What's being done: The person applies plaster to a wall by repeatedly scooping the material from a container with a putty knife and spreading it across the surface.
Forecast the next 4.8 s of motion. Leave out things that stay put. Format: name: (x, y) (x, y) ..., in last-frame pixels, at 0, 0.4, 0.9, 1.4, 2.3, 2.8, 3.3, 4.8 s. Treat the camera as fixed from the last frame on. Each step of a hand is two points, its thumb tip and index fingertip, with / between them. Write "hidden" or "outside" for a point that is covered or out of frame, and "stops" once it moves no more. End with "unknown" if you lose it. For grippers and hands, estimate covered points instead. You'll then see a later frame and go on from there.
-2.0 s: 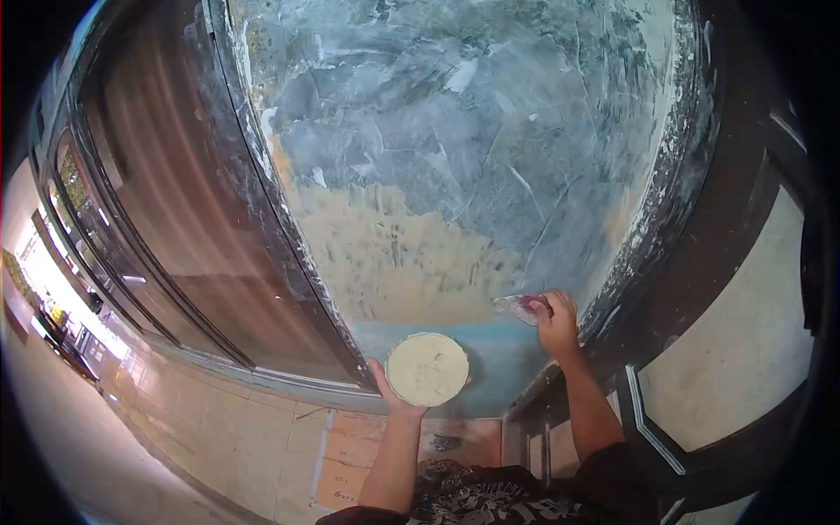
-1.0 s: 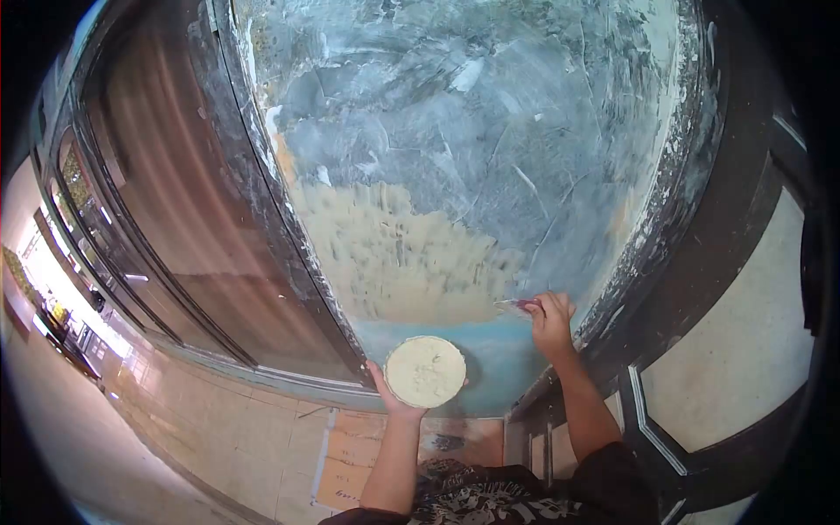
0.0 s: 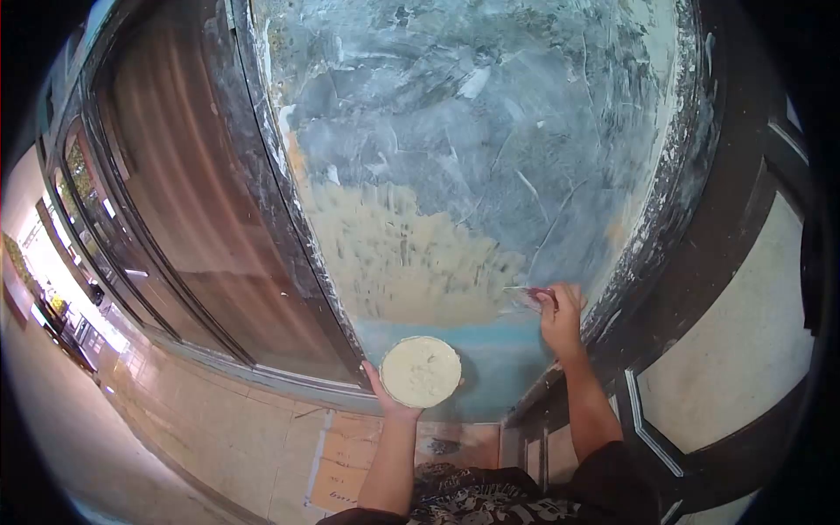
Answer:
round container of cream plaster: (420, 371) (418, 376) (415, 380) (407, 356) (404, 363) (402, 361) (399, 359) (398, 368)
red plaster-coated putty knife: (529, 297) (529, 294) (530, 289) (461, 309) (436, 331) (532, 299) stops
left hand: (360, 366)/(402, 343) (358, 369)/(404, 345) (351, 371)/(401, 348) (339, 341)/(394, 316) (340, 343)/(394, 327) (341, 344)/(392, 328) (340, 342)/(393, 326) (339, 349)/(394, 331)
right hand: (540, 298)/(541, 295) (541, 294)/(542, 293) (547, 290)/(547, 289) (473, 345)/(457, 338) (456, 356)/(441, 348) (549, 300)/(549, 292) (543, 297)/(546, 293) (543, 298)/(545, 293)

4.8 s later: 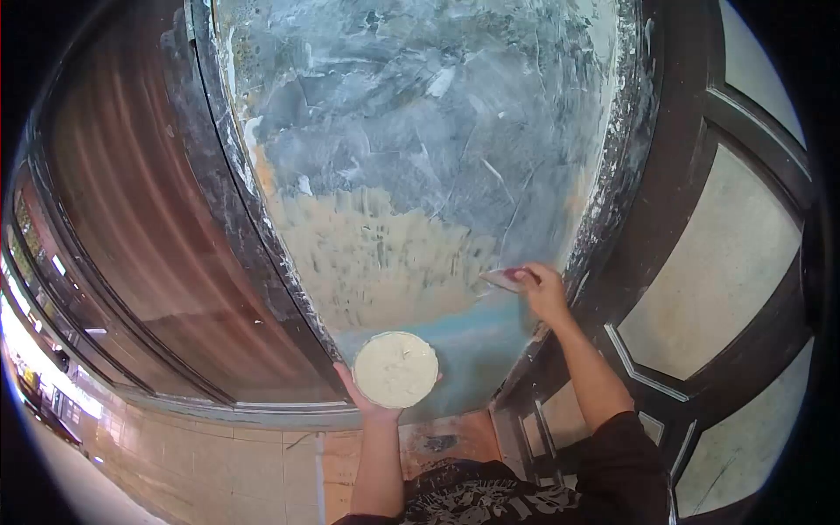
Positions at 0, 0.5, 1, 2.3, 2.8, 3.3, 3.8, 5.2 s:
round container of cream plaster: (396, 370) (398, 369) (401, 368) (394, 364) (396, 369) (391, 373) (405, 374) (424, 353)
red plaster-coated putty knife: (507, 280) (498, 285) (496, 285) (446, 323) (437, 330) (442, 327) (449, 337) (513, 285)
left hand: (333, 364)/(383, 335) (335, 364)/(384, 336) (340, 364)/(390, 335) (326, 360)/(374, 328) (329, 363)/(379, 333) (323, 370)/(372, 340) (336, 368)/(385, 339) (358, 356)/(404, 321)
right hand: (518, 274)/(518, 269) (512, 279)/(512, 274) (511, 284)/(509, 278) (464, 359)/(451, 352) (459, 364)/(442, 357) (464, 365)/(453, 358) (475, 373)/(460, 368) (528, 280)/(526, 277)

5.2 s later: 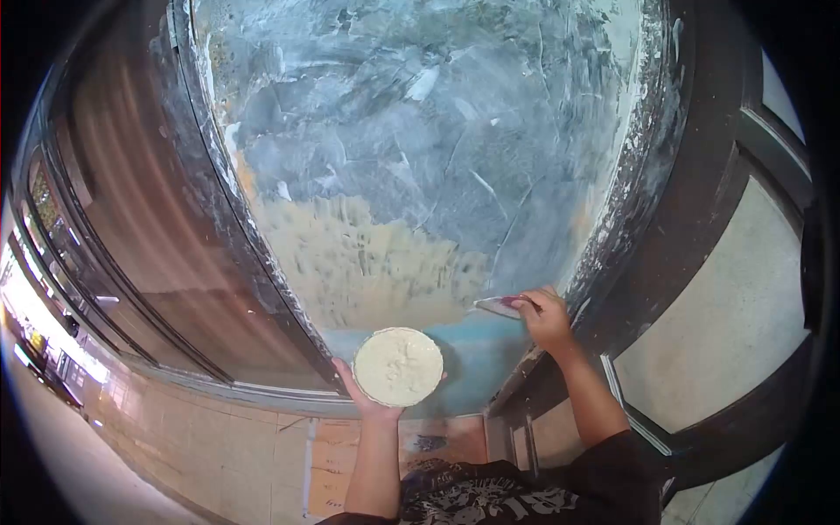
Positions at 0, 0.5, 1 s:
right hand: (519, 302)/(517, 299) (506, 306)/(505, 303) (499, 311)/(500, 308)

